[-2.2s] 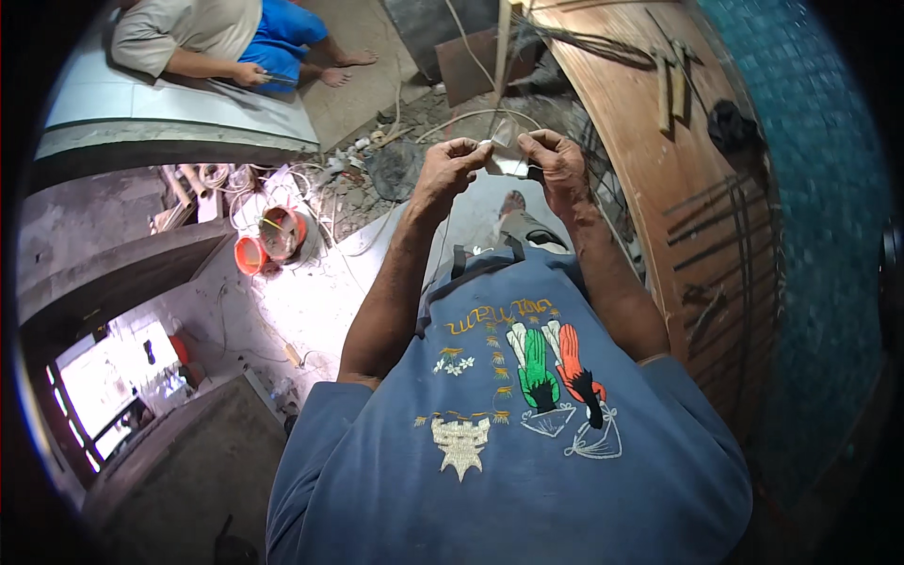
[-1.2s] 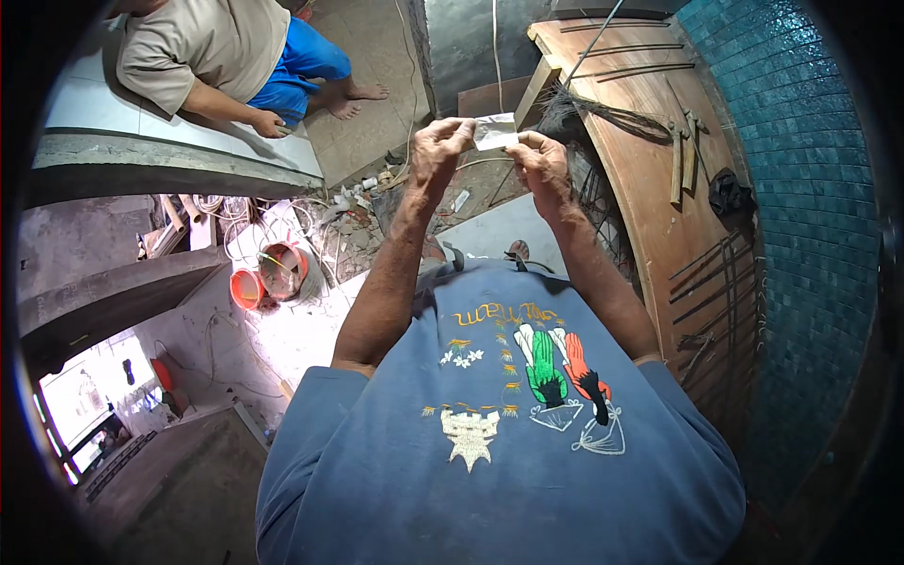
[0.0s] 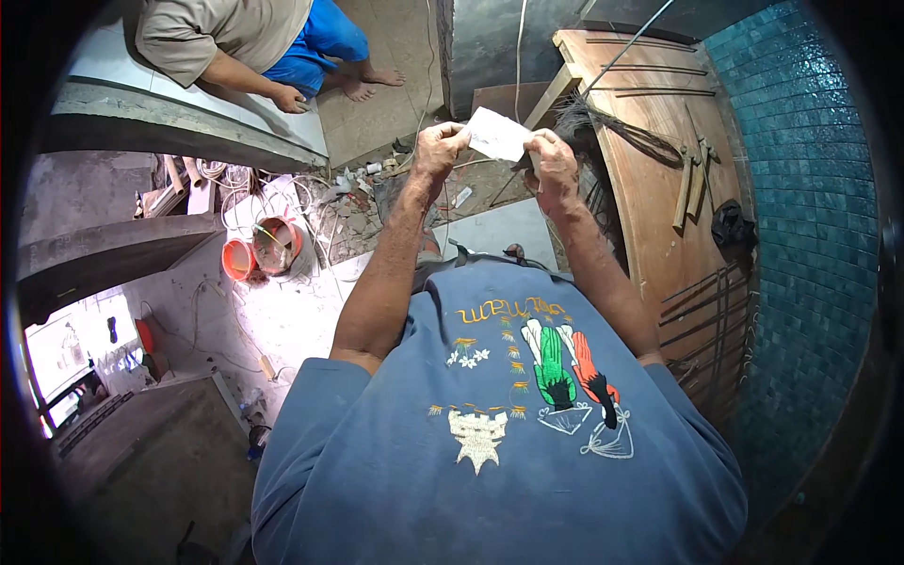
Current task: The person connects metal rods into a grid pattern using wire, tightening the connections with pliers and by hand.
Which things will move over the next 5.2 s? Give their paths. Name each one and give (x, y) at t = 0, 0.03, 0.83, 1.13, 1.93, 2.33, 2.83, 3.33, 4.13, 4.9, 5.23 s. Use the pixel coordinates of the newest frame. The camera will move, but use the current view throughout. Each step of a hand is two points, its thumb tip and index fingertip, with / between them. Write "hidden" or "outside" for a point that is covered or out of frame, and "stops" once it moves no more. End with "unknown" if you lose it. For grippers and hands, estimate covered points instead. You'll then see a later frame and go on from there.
small white paper note: (497, 134) (496, 134) (482, 126) (466, 109) (445, 93) (444, 90) (440, 88) (439, 85) (436, 87) (422, 111) (416, 109)
left hand: (473, 134)/(475, 136) (471, 132)/(474, 135) (466, 117)/(471, 118) (451, 102)/(454, 108) (432, 87)/(435, 95) (433, 83)/(435, 91) (427, 82)/(426, 92) (422, 83)/(419, 95) (415, 83)/(417, 94) (408, 101)/(409, 110) (401, 99)/(404, 110)
right hand: (529, 142)/(524, 144) (528, 143)/(522, 146) (492, 134)/(493, 132) (485, 131)/(488, 113) (436, 143)/(446, 100) (435, 140)/(443, 97) (432, 136)/(436, 90) (425, 139)/(431, 90) (429, 131)/(437, 91) (518, 206)/(517, 186) (508, 192)/(507, 175)

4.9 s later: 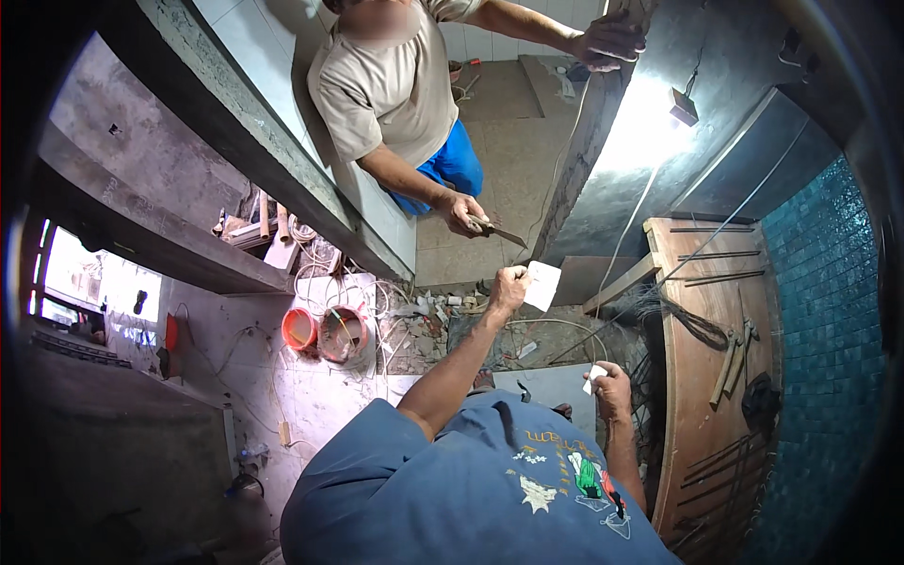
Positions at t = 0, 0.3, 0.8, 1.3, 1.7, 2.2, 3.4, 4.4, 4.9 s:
small white paper note: (541, 285) (539, 284) (555, 302) (595, 316) (598, 318) (603, 313) (601, 367) hidden hidden
small white packet: (595, 379) (594, 369) (600, 341) (610, 338) (593, 341) (598, 337) (601, 379) hidden hidden
left hand: (533, 274)/(530, 281) (529, 272)/(528, 281) (550, 286)/(547, 287) (586, 297)/(585, 296) (598, 314)/(595, 318) (592, 319)/(596, 316) (600, 365)/(585, 362) (519, 357)/(513, 352) (538, 405)/(537, 403)
right hand: (596, 382)/(597, 364) (595, 373)/(596, 358) (608, 359)/(604, 342) (625, 329)/(621, 328) (608, 328)/(617, 317) (606, 331)/(603, 320) (600, 381)/(602, 364) (551, 470)/(553, 467) (519, 497)/(523, 495)

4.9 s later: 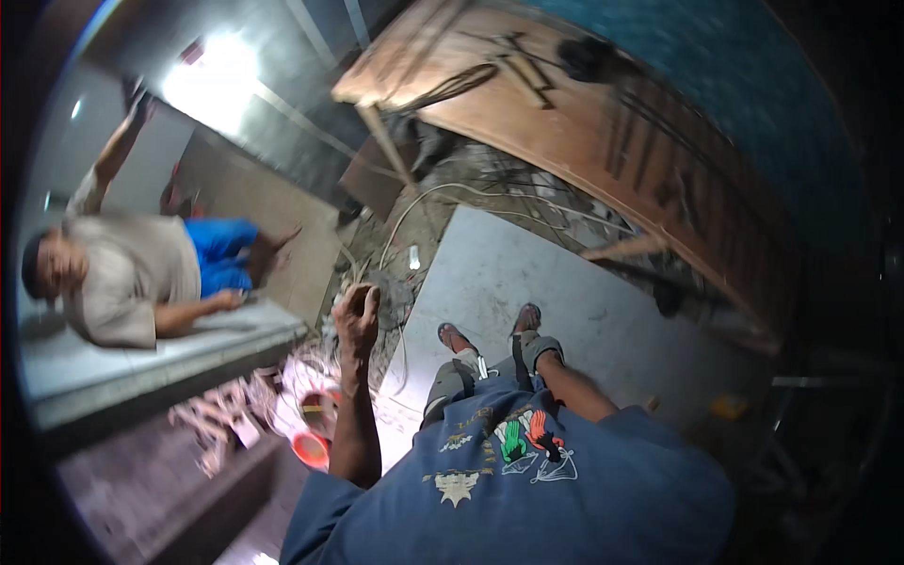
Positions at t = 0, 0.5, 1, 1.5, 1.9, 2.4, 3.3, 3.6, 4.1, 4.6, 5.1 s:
long steel rod: hidden (687, 160) (687, 160) (687, 160) (687, 160) (717, 208) (726, 218) (727, 219) (751, 247) (759, 251) (759, 251)
left hand: (376, 292)/(376, 291) (644, 324)/(636, 322) (761, 352)/(756, 352) (750, 336)/(749, 337) (762, 289)/(760, 293) (790, 283)/(790, 280) (786, 282)/(786, 278) (781, 289)/(781, 286) (793, 294)/(792, 293) (792, 290)/(788, 287) (790, 285)/(786, 285)
right hand: (525, 346)/(528, 340) (623, 387)/(623, 383) (741, 359)/(737, 353) (697, 433)/(695, 433) (649, 460)/(648, 463) (744, 452)/(740, 450) (782, 397)/(779, 399) (796, 366)/(794, 366) (803, 304)/(802, 302) (789, 294)/(784, 291) (793, 289)/(788, 288)

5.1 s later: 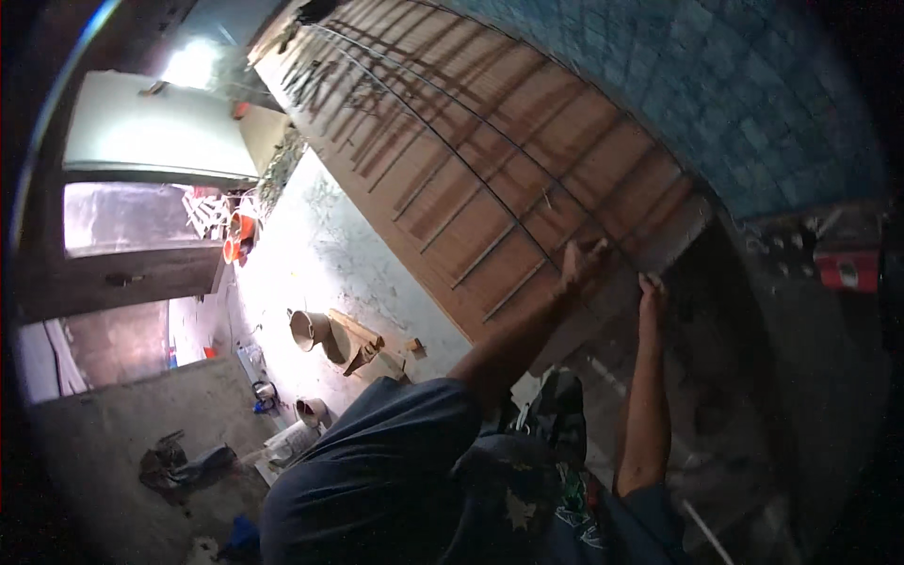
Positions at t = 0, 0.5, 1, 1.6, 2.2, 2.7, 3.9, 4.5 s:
long steel rod: (435, 133) (435, 133) (424, 150) (433, 123) (453, 135) (456, 139) (463, 141) (462, 134)
long steel rod: (463, 107) (438, 91) (464, 122) (483, 106) stops
left hand: (597, 240)/(594, 241) (601, 235)/(598, 237) (551, 277)/(548, 277) (588, 259)/(586, 262) (592, 262)/(593, 266) (595, 256)/(590, 267) (594, 261)/(589, 263) (586, 252)/(589, 257)
right hand: (641, 270)/(643, 269) (642, 274)/(643, 266) (622, 259)/(634, 256) (630, 285)/(638, 272) (619, 278)/(622, 280) (675, 273)/(673, 266) (608, 256)/(612, 259) (598, 257)/(605, 258)

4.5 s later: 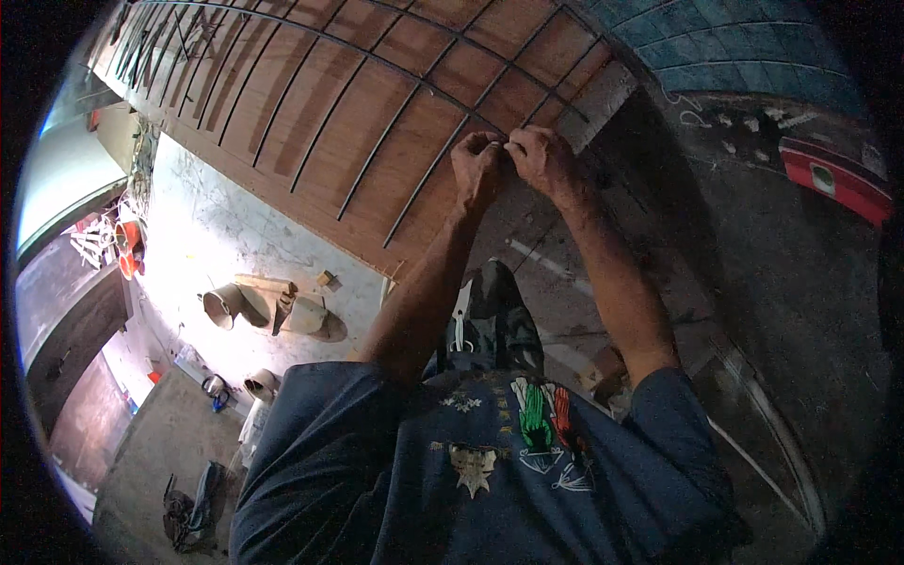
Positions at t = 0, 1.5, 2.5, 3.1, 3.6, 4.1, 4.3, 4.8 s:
long steel rod: (325, 35) (354, 41) (324, 6) stops
short steel rod: (537, 110) (513, 135) (493, 147) stops
metal pliers: (149, 51) (149, 51) (149, 51) (154, 55) (140, 74) (226, 134) (330, 205) (554, 229)
left hand: (493, 136)/(496, 142) (508, 141)/(500, 143) (300, 150)/(303, 145) (139, 75)/(136, 76) (132, 73)/(133, 72) (118, 168)/(125, 158) (244, 236)/(264, 231) (444, 250)/(434, 245)
right hand: (509, 142)/(518, 142) (516, 126)/(532, 123) (535, 355)/(544, 350) (402, 283)/(410, 286) (410, 357)/(417, 355) (325, 237)/(360, 197) (276, 293)/(296, 222) (496, 249)/(482, 231)

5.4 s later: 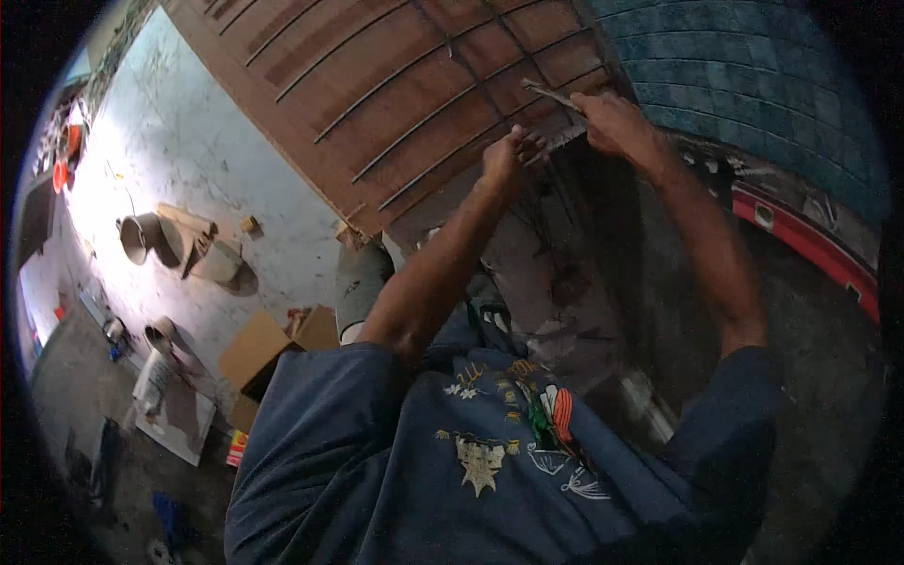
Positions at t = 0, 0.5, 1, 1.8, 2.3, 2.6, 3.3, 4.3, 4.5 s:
metal pliers: (557, 96) (524, 108) (524, 114) (538, 115) (528, 112) (542, 120) (557, 136) (325, 145) (390, 140)
left hand: (519, 126)/(531, 131) (548, 124)/(554, 119) (520, 103)/(548, 100) (535, 98)/(554, 105) (524, 96)/(543, 99) (530, 96)/(550, 102) (535, 98)/(553, 115) (119, 175)/(129, 162) (164, 244)/(166, 240)
right hand: (585, 120)/(579, 101) (554, 102)/(546, 86) (569, 140)/(569, 137) (600, 136)/(595, 100) (590, 125)/(579, 103) (602, 138)/(599, 132) (589, 171)/(602, 182) (361, 207)/(357, 241) (407, 198)/(420, 200)

